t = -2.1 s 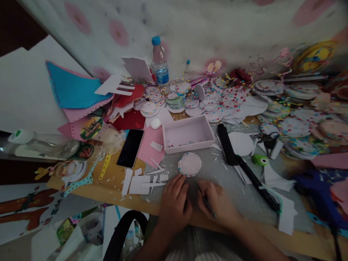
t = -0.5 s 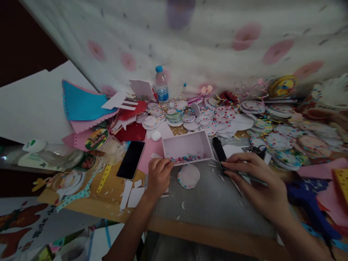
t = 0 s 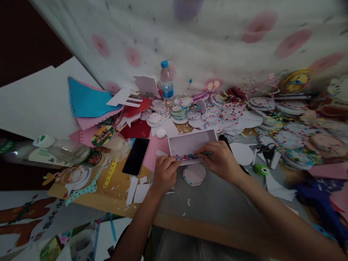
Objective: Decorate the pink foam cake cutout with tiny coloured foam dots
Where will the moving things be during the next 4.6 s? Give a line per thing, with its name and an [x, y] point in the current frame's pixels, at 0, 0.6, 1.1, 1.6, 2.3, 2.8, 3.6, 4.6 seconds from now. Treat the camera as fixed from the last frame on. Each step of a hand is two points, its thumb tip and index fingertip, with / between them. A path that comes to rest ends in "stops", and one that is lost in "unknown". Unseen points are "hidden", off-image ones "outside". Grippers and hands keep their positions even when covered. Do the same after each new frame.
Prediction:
teal tweezers: [204, 153] [210, 148] [229, 151] [243, 168] [240, 182] [250, 200] [248, 201] [216, 197]
left hand: [176, 165]/[182, 163] [175, 164]/[182, 162] [176, 162]/[181, 162] [186, 166]/[187, 154] [194, 180]/[193, 181] [198, 184]/[197, 186] [208, 190]/[202, 189] [214, 196]/[221, 211]
right hand: [198, 153]/[196, 154] [205, 148]/[203, 148] [224, 150]/[221, 150] [236, 168]/[233, 166] [236, 184]/[233, 179] [241, 199]/[237, 195] [241, 201]/[238, 197] [235, 215]/[224, 210]

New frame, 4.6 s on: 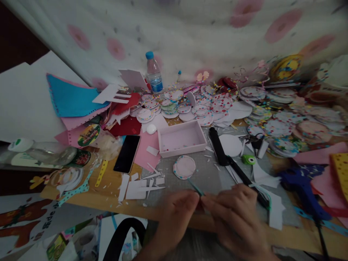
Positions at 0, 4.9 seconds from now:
teal tweezers: [199, 191] [190, 221]
left hand: [196, 191]/[204, 204] [190, 209]/[180, 219]

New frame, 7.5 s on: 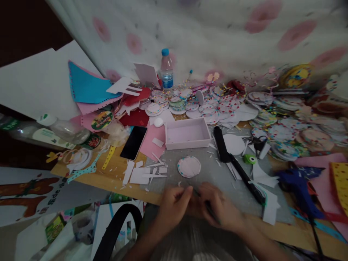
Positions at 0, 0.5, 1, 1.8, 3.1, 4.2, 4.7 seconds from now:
pale pink rectangular box: [188, 133] [188, 133] [188, 133] [188, 133] [188, 133] [191, 139] [191, 140]
teal tweezers: [207, 205] [212, 190] [211, 189] [207, 191] [234, 188] [203, 146] [202, 144]
left hand: [191, 186]/[189, 207] [181, 192]/[188, 180] [181, 193]/[188, 175] [177, 185]/[186, 173] [182, 178]/[187, 167] [176, 156]/[183, 154] [177, 156]/[183, 154]
right hand: [203, 200]/[200, 205] [206, 184]/[208, 186] [205, 183]/[208, 186] [202, 188]/[207, 190] [229, 183]/[236, 187] [202, 146]/[203, 151] [202, 145]/[202, 149]

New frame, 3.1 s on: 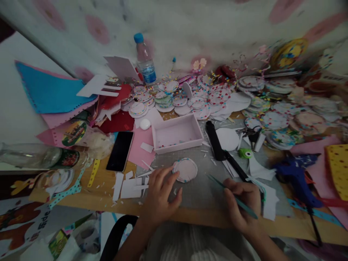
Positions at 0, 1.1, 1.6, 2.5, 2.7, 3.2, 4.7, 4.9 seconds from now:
pale pink rectangular box: [177, 133] [182, 141] stops
teal tweezers: [233, 196] [195, 150] [194, 149] [195, 149] [203, 150] [193, 150] [193, 149] [189, 150]
left hand: [176, 189]/[180, 176] [167, 165]/[175, 161] stops
right hand: [227, 190]/[234, 195] [194, 151]/[195, 157] [195, 150]/[194, 154] [195, 148]/[198, 153] [200, 148]/[205, 154] [191, 148]/[194, 153] [193, 148]/[194, 152] [192, 150]/[191, 156]

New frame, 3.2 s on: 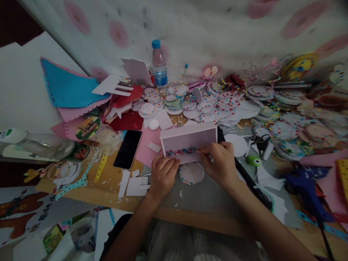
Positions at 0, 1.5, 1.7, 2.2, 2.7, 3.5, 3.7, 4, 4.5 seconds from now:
teal tweezers: [202, 152] [202, 151] [199, 152] [197, 152] [199, 152] [205, 152] [198, 152] [197, 152] [213, 145]
right hand: [201, 150]/[204, 155] [202, 150]/[204, 154] [201, 152]/[200, 157] [200, 151]/[199, 157] [204, 151]/[202, 156] [203, 150]/[204, 154] [201, 151]/[201, 156] [200, 151]/[199, 156] [211, 144]/[219, 147]

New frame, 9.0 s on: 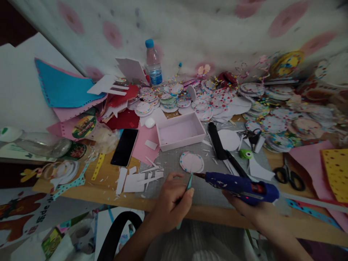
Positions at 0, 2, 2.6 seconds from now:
teal tweezers: [185, 197] [191, 204] [189, 189]
dark blue hot glue gun: [242, 188] [294, 180] [294, 180]
left hand: [190, 188]/[182, 209] [192, 186]/[188, 209] [188, 181]/[190, 199]
right hand: [227, 189]/[223, 186] [276, 191]/[288, 187] [192, 201]/[189, 202]

